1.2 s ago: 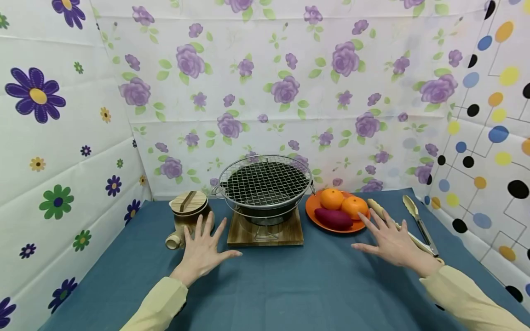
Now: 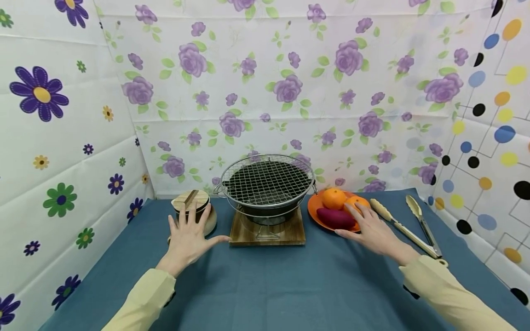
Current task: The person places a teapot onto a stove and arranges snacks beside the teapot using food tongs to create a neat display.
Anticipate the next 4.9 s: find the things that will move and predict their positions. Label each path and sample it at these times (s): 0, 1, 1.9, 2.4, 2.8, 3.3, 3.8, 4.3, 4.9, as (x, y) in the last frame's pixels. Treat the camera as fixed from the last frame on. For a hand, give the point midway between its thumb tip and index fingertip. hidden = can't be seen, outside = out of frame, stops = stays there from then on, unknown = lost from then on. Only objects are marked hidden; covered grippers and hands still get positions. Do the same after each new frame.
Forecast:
left hand: (218, 219) (197, 212) (187, 221) (187, 222) (187, 222) (188, 225) stops
right hand: (337, 216) (316, 212) (307, 212) (304, 214) (303, 216) (302, 218) (298, 221) stops

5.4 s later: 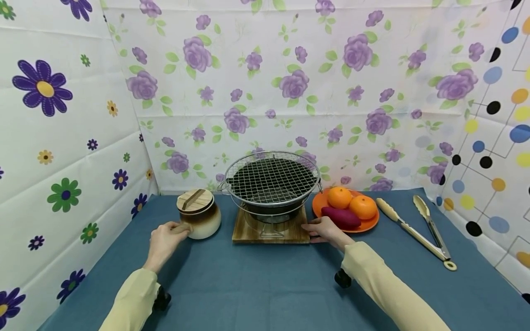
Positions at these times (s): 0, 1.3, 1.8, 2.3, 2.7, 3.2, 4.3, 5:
ceramic teapot with wooden lid: (199, 214) (191, 204) (185, 193) (185, 181) (187, 171) (198, 161) (231, 150) (244, 150)
left hand: (185, 227) (176, 216) (170, 206) (167, 196) (168, 186) (179, 175) (211, 162) (226, 160)

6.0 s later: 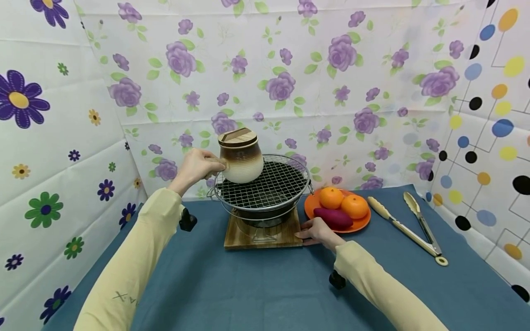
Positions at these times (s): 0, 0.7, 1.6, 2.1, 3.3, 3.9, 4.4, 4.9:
left hand: (222, 166) (224, 166) (223, 167) (223, 166) (223, 167) (221, 163) (215, 163) (207, 164)

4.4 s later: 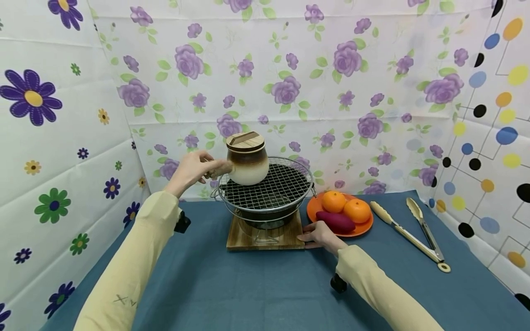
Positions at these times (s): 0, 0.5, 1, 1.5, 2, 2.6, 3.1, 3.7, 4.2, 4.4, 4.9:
left hand: (220, 163) (212, 164) (206, 167) (202, 172) (201, 179) (205, 187) (209, 196) (215, 205) (219, 211) (221, 214) (225, 221)
right hand: (296, 232) (296, 232) (296, 232) (296, 232) (296, 232) (299, 231) (308, 225) (319, 220) (329, 216) (335, 213) (355, 211)

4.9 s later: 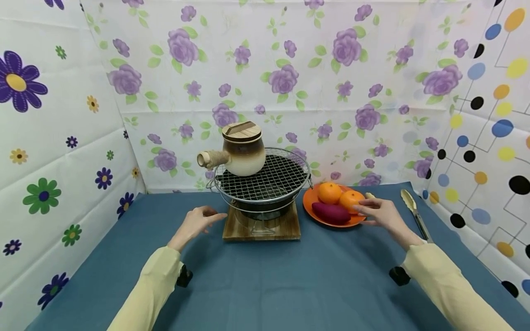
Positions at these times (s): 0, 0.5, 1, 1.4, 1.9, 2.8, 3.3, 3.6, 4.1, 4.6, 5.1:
cream and metal food tongs: (415, 220) (415, 220) (415, 220) (415, 220) (415, 220) (415, 220) (415, 220) (405, 226) stops
left hand: (221, 213) (224, 216) (225, 219) (226, 221) (228, 224) stops
right hand: (351, 203) (366, 203) (379, 205) (389, 209) (402, 214) (409, 223) (408, 230) (405, 232) (402, 232) stops

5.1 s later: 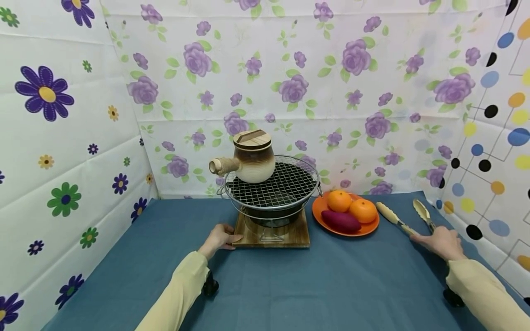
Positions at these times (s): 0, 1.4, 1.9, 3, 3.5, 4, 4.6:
cream and metal food tongs: (415, 233) (404, 218) (402, 220) (400, 223) (399, 224) stops
right hand: (414, 238) (405, 223) (400, 225) (398, 227) (396, 229) stops

